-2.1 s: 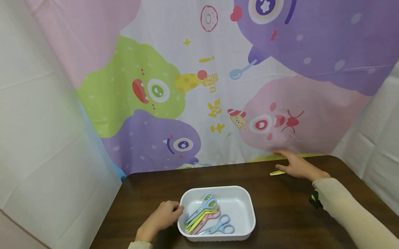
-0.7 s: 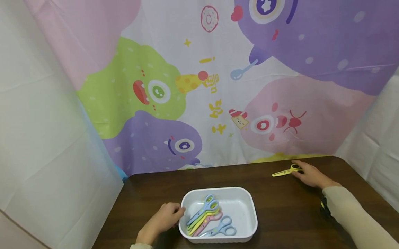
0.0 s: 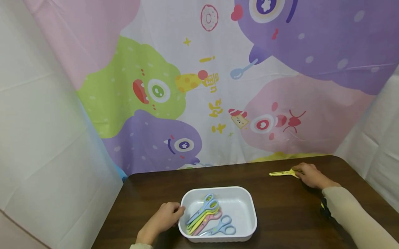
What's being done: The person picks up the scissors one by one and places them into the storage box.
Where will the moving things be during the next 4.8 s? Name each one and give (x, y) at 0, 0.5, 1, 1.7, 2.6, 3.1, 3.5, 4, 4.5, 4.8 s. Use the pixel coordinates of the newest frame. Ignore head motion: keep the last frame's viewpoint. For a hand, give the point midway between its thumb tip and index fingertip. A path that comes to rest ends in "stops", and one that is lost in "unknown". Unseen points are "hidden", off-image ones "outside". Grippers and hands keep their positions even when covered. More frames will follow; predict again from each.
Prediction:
yellow scissors: (287, 173) (285, 175) (283, 177) (274, 175) (266, 172) (260, 170) (256, 170) (252, 172) stops
right hand: (286, 170) (285, 175) (283, 175) (274, 172) (266, 166) (261, 164) (257, 164) (254, 166) stops

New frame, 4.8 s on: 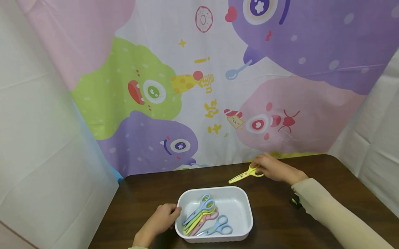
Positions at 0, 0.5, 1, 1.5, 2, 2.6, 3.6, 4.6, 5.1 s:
yellow scissors: (247, 174) (246, 175) (243, 176) (240, 178) (238, 181) (234, 184) (224, 194) (211, 206) (206, 210)
right hand: (249, 168) (248, 168) (245, 169) (242, 172) (240, 175) (236, 176) (227, 186) (215, 194) (210, 198)

